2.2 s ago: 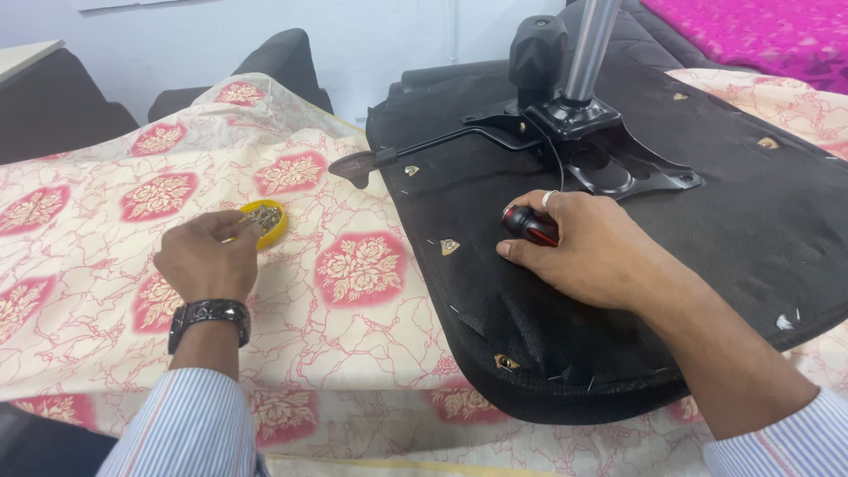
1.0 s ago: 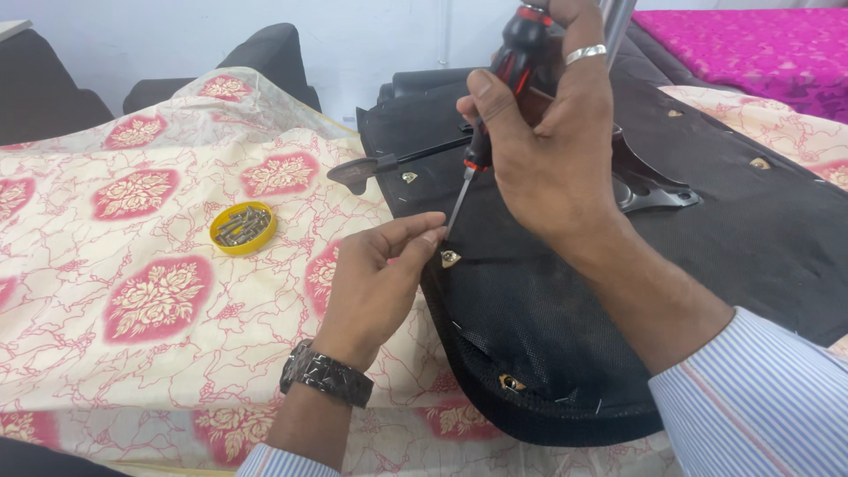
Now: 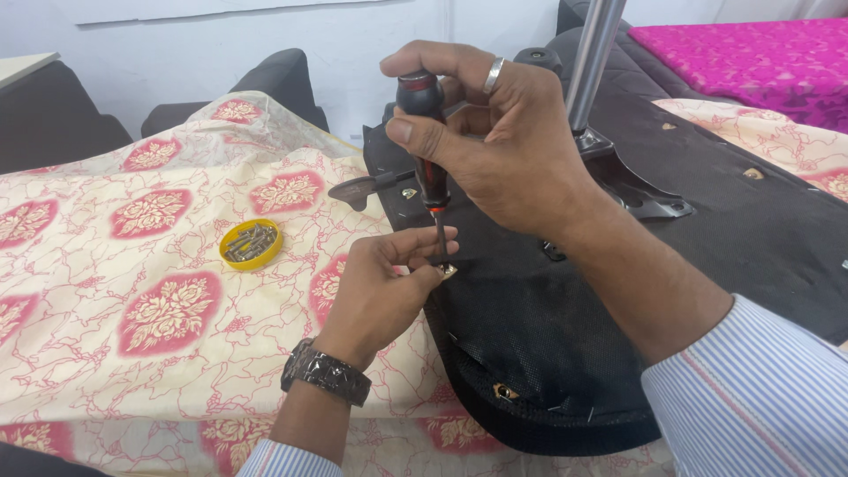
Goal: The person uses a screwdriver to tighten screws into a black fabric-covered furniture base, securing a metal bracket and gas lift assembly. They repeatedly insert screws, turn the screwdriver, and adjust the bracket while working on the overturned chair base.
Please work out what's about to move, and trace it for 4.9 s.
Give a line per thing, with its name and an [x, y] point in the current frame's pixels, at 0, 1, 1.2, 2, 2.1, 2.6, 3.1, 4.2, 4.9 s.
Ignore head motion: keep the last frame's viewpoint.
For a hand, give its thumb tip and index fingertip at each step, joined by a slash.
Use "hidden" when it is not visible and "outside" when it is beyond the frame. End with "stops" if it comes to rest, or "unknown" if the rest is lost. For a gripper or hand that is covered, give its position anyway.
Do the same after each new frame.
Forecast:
black and red screwdriver: [431, 170] [448, 160] [448, 155] [445, 161] [440, 162] [448, 153] [450, 158] [435, 160] [446, 146]
left hand: [433, 272]/[451, 232] [464, 243]/[453, 237] [463, 251]/[449, 241] [449, 267]/[438, 256] [448, 267]/[437, 257] [443, 264]/[434, 252] [441, 263]/[433, 252] [445, 265]/[435, 254] [449, 262]/[440, 253]
right hand: [393, 128]/[387, 64] [407, 127]/[424, 51] [428, 121]/[430, 51] [436, 116]/[434, 56] [430, 109]/[420, 51] [436, 97]/[444, 40] [419, 121]/[448, 51] [406, 112]/[412, 55] [432, 89]/[439, 31]

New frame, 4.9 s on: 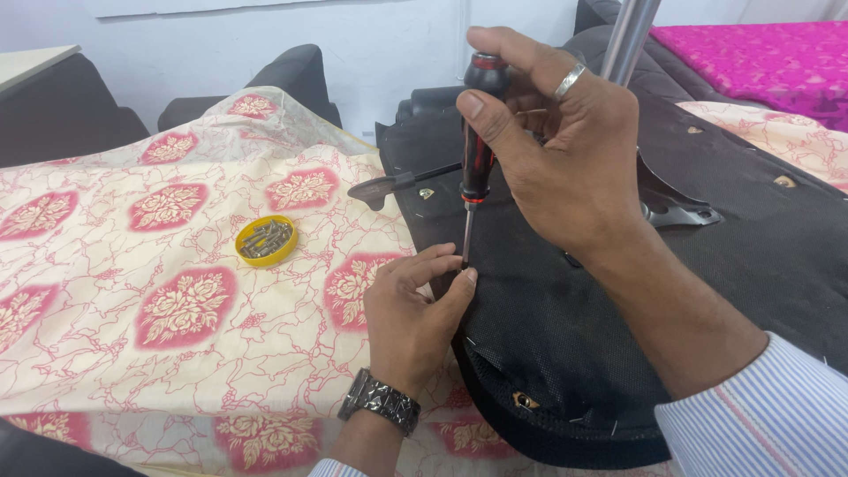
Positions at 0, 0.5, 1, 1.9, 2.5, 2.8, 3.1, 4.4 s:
right hand: [465, 100]/[475, 40] [448, 141]/[486, 56] [459, 136]/[510, 48] [489, 114]/[497, 54] [451, 112]/[471, 43] [436, 133]/[460, 50] [452, 112]/[452, 50] [445, 113]/[480, 48]

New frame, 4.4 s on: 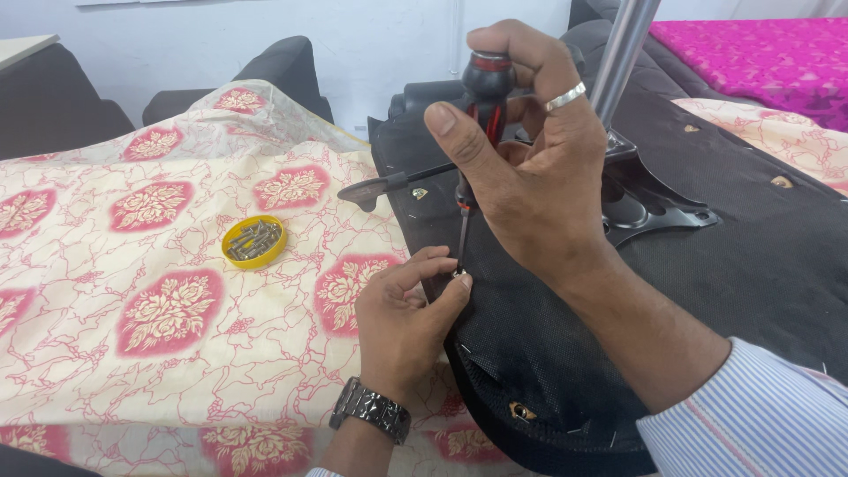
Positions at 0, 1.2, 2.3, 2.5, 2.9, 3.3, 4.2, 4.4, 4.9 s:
right hand: [440, 115]/[476, 49] [437, 120]/[453, 60] [439, 112]/[447, 45] [432, 118]/[454, 47] [460, 96]/[472, 40] [452, 100]/[471, 40] [467, 104]/[469, 40] [439, 113]/[475, 44] [454, 108]/[458, 35]

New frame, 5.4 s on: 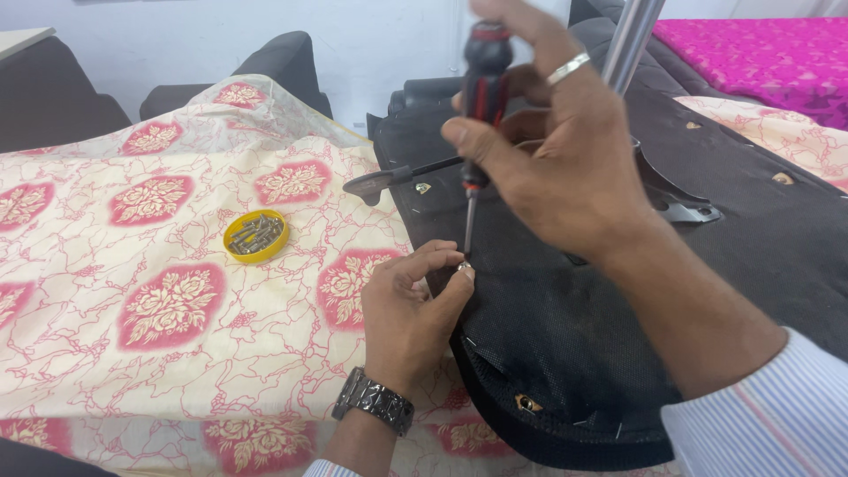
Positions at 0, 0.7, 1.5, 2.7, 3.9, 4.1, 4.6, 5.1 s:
black and red screwdriver: [478, 135] [675, 122] [651, 120] [649, 122] [669, 125] [670, 119] [676, 121] [674, 127]
left hand: [464, 274]/[454, 260] [594, 254]/[587, 240] [597, 253]/[592, 237] [586, 252]/[588, 234] [569, 258]/[553, 225] [574, 260]/[545, 235] [580, 267]/[547, 206] [589, 255]/[582, 242]
right hand: [457, 136]/[488, 25] [660, 92]/[734, 10] [653, 98]/[678, 3] [676, 70]/[688, 0] [676, 67]/[707, 23] [687, 59]/[709, 28] [691, 63]/[716, 22] [696, 58]/[708, 30]

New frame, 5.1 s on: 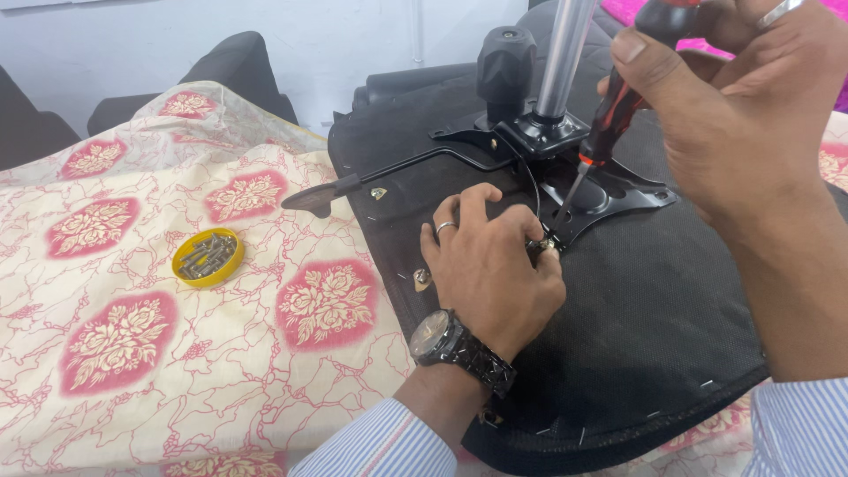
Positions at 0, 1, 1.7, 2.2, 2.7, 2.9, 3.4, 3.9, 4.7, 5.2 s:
black and red screwdriver: [610, 119] [587, 118] [603, 111] [620, 105] [624, 102] [618, 102] [528, 126] [429, 146] stops
brass-coloured bolt: [546, 244] hidden hidden hidden hidden [544, 242] [538, 245] [520, 248] hidden hidden
left hand: [543, 255]/[535, 241] [536, 263]/[531, 241] [530, 268]/[527, 242] [532, 268]/[530, 244] [540, 255]/[532, 240] [552, 248]/[542, 232] [523, 184]/[525, 191] [450, 173]/[456, 213] stops
right hand: [624, 44]/[634, 13] [600, 55]/[605, 37] [628, 61]/[632, 42] [644, 36]/[650, 29] [648, 30]/[645, 25] [644, 34]/[638, 25] [551, 49]/[552, 18] [523, 259]/[532, 240] [506, 251]/[525, 237] [510, 252]/[524, 235]

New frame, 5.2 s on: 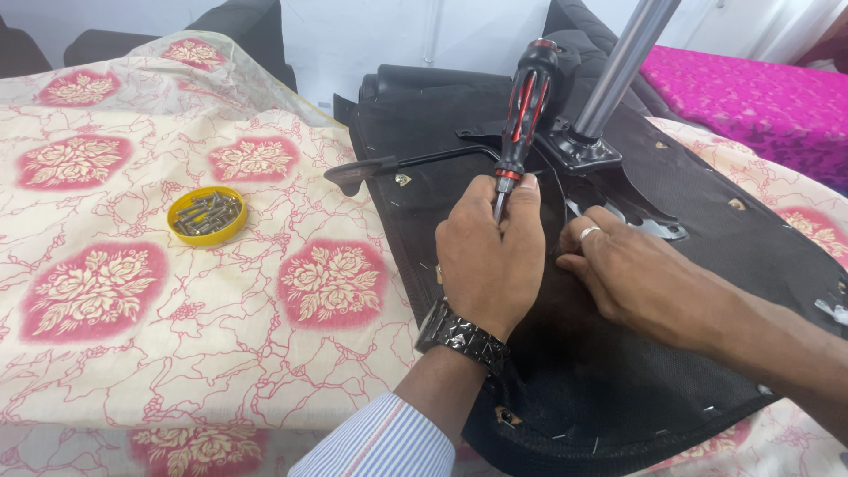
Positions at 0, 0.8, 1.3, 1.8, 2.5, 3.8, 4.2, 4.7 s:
black and red screwdriver: [515, 146] [514, 150] [514, 152] [516, 153] [514, 155] [493, 196] stops
brass-coloured bolt: hidden hidden hidden [571, 261] hidden [552, 257] [553, 261] [574, 263]
left hand: [529, 178]/[525, 221] [528, 181]/[525, 224] [529, 182]/[524, 224] [530, 182]/[527, 225] [527, 179]/[523, 221] [511, 245]/[492, 244] [540, 268]/[523, 267] [544, 269]/[544, 254]
right hand: [557, 264]/[570, 249] [565, 265]/[578, 267] [555, 269]/[572, 244] [578, 261]/[567, 248] [575, 270]/[604, 278] [567, 264]/[573, 242] [563, 271]/[592, 257] [578, 275]/[578, 260]

